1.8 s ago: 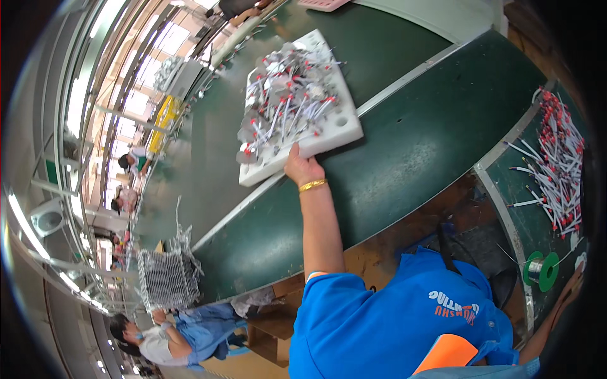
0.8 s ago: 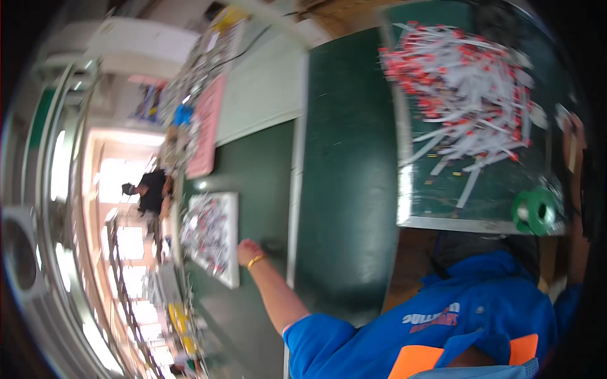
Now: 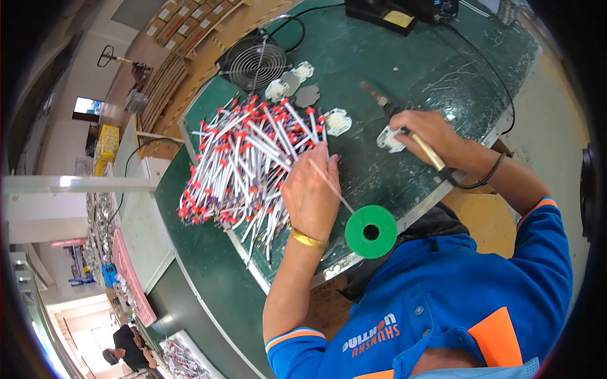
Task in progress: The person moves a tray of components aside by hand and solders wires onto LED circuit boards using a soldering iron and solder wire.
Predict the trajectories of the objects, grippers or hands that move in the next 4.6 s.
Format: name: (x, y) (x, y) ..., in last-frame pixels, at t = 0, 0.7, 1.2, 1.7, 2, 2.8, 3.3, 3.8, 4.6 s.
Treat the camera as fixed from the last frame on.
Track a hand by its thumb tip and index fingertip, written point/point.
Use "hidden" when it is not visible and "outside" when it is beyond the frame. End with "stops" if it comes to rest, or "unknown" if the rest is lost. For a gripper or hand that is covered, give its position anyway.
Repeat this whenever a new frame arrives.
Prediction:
soldering iron with gold handle: (414, 135) (401, 141) (404, 143) (397, 120) (357, 129) (363, 113) (362, 125) (360, 142) (346, 141)
white LED circuit board: (337, 121) (337, 121) (337, 121) (370, 129) (337, 152) (333, 127) (332, 136) (331, 156) (317, 155)
white LED circuit board: (390, 138) (386, 144) (401, 157) (365, 130) stops
white wire with red grommet: hidden (340, 152) (340, 142) (334, 160) (314, 166) (330, 165) (328, 168) (324, 177) (317, 179)
left hand: (333, 158)/(323, 147) (339, 181)/(334, 178) (345, 170)/(341, 166) (341, 168)/(340, 155) (328, 165)/(329, 161) (334, 167)/(329, 146) (328, 166)/(338, 157) (328, 166)/(333, 157) (321, 171)/(321, 163)
right hand: (399, 140)/(396, 128) (396, 149)/(388, 134) (401, 161)/(394, 143) (376, 144)/(380, 119) (339, 152)/(339, 128) (337, 129)/(343, 106) (339, 137)/(343, 116) (342, 154)/(341, 138) (327, 158)/(325, 136)

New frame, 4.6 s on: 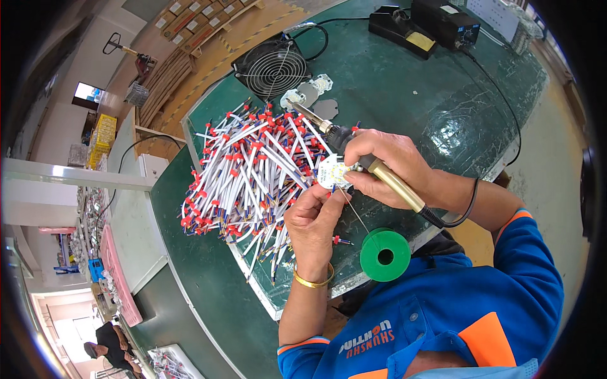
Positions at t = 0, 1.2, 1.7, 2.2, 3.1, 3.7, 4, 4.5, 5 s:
soldering iron with gold handle: (372, 165) (433, 204) (423, 212) (379, 155) (387, 179) (436, 197) (437, 200) (430, 197) (397, 175)
white LED circuit board: (333, 173) (329, 165) (328, 164) (365, 175) (355, 179) (354, 188) (353, 182) (353, 176) (370, 188)
white wire with red grommet: (335, 199) (327, 192) (326, 190) hidden hidden hidden hidden hidden hidden
left hand: (339, 191)/(339, 183) (332, 189)/(334, 193) (330, 186)/(333, 191) (358, 194)/(360, 191) (348, 191)/(350, 176) (337, 195)/(342, 181) (338, 197)/(343, 181) (337, 192)/(343, 179) (352, 192)/(357, 179)
right hand: (349, 180)/(352, 158) (425, 207)/(416, 210) (415, 209)/(406, 216) (362, 170)/(360, 152) (371, 179)/(368, 174) (433, 218)/(423, 204) (430, 208)/(422, 212) (423, 200)/(412, 208) (377, 185)/(377, 177)

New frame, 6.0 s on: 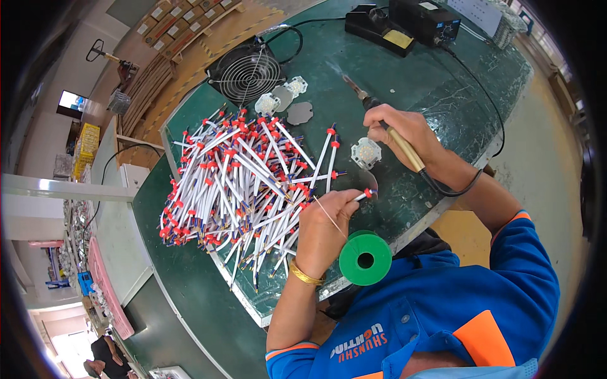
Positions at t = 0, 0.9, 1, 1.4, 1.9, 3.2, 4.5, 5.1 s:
soldering iron with gold handle: (391, 132) (383, 134) (370, 145) (360, 151) (359, 156) (350, 156) (410, 229) (364, 159)
white LED circuit board: (368, 183) (388, 224) stops
white LED circuit board: (366, 153) (367, 150) (358, 165) (328, 169) (323, 163) (326, 177) (315, 175) (336, 179)
white wire with red grommet: (357, 198) (351, 224) stops
white wire with red grommet: (330, 169) (325, 158) (334, 190) (325, 207) (317, 186) (314, 197) (308, 198) (321, 200)
left hand: (357, 202)/(355, 194) (328, 160)/(325, 149) (335, 165)/(332, 155) (315, 180)/(310, 166) (321, 187)/(316, 168) (323, 192)/(322, 187) (310, 194)/(311, 201) (328, 199)/(331, 197)
right hand: (371, 135)/(371, 125) (370, 159)/(372, 133) (359, 174)/(358, 145) (338, 171)/(341, 149) (337, 165)/(341, 152) (335, 178)/(329, 157) (397, 233)/(392, 231) (346, 177)/(346, 156)

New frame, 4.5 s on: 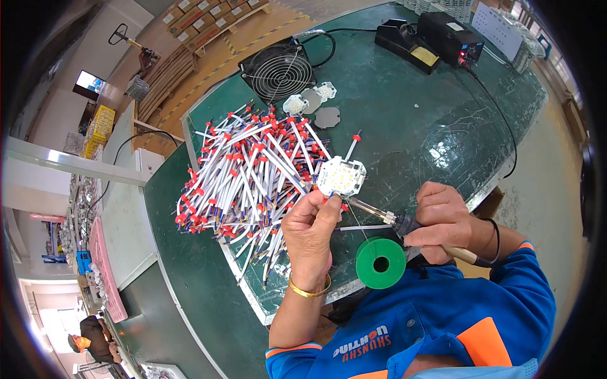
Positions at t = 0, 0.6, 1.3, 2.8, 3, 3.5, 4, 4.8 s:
soldering iron with gold handle: (427, 237) (391, 166) (383, 177) (441, 219) (439, 221) (433, 222) (402, 195) (408, 173)
white LED circuit board: (341, 177) (359, 184) (357, 183) (366, 196) (367, 196) (363, 192) (372, 201) (382, 195)
white wire with red grommet: (331, 200) (343, 202) hidden hidden hidden hidden hidden (365, 204)
left hand: (334, 196)/(335, 202) (350, 202)/(353, 201) (341, 196)/(347, 185) (343, 209)/(346, 193) (343, 211)/(346, 194) (339, 208)/(345, 194) (354, 207)/(361, 193) (372, 198)/(376, 203)
right hand: (413, 240)/(410, 237) (372, 182)/(376, 161) (366, 180)/(367, 172) (439, 224)/(427, 224) (436, 225)/(423, 228) (428, 219)/(416, 229) (381, 205)/(383, 194) (385, 184)/(390, 169)

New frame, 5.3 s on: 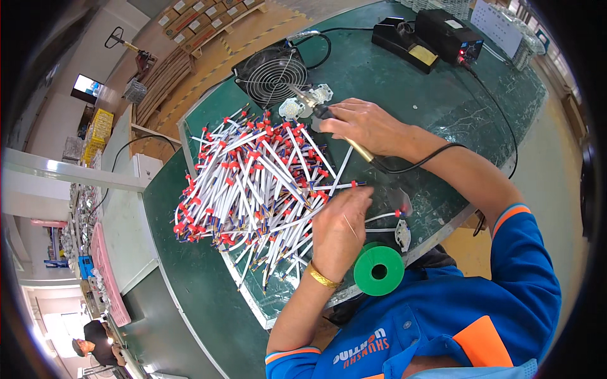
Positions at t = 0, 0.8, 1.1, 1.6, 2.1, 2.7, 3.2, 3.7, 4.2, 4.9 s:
soldering iron with gold handle: (345, 135) (394, 142) (387, 152) (384, 140) (377, 165) (376, 164) (385, 181) (390, 186) (382, 176) (405, 176)
white LED circuit board with gray back: (320, 123) (362, 142) (365, 156) (347, 166) (349, 187) (344, 177) (347, 187) (351, 181) (352, 183) (337, 192)
white wire with red grommet: (341, 169) (363, 182) (300, 206) (320, 194) (330, 209) (343, 223) (345, 211) (339, 208) (341, 210) (329, 216)
left hand: (368, 202)/(370, 191) (345, 194)/(347, 186) (317, 208)/(309, 187) (326, 190)/(330, 184) (344, 202)/(343, 198) (351, 214)/(336, 177) (350, 212)/(344, 193) (345, 205)/(341, 197) (348, 207)/(346, 198) (337, 214)/(339, 217)
right hand: (335, 134)/(329, 126) (379, 143)/(380, 136) (379, 153)/(377, 147) (365, 163)/(367, 141) (358, 186)/(358, 158) (356, 183)/(359, 156) (364, 191)/(366, 174) (366, 192)/(369, 180) (366, 191)/(365, 168) (374, 196)/(379, 173)

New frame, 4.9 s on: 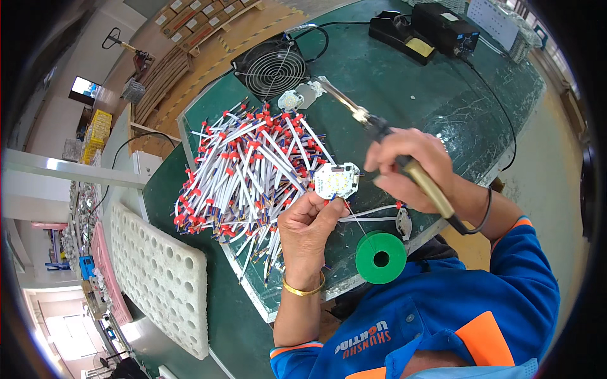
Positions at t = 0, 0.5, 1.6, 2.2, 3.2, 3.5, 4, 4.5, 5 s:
soldering iron with gold handle: (404, 161) (438, 232) (413, 174) (398, 190) (446, 216) (443, 225) (436, 223) (440, 212) (406, 196)
white LED circuit board with gray back: (337, 180) (339, 182) (355, 183) (360, 188) (367, 201) (367, 202) (365, 199) (359, 199) (373, 201)
white wire with red grommet: (329, 203) (330, 207) (342, 205) hidden hidden hidden hidden hidden hidden
left hand: (338, 201)/(339, 204) (340, 204)/(340, 205) (351, 206)/(354, 200) (340, 200)/(346, 185) (344, 211)/(347, 196) (343, 213)/(347, 198) (343, 211)/(345, 198) (338, 206)/(344, 194) (351, 205)/(358, 193)
right hand: (374, 182)/(378, 157) (431, 230)/(419, 234) (395, 182)/(391, 170) (375, 191)/(380, 186) (440, 240)/(428, 217) (439, 228)/(428, 235) (431, 222)/(419, 234) (427, 214)/(418, 222) (384, 203)/(386, 193)

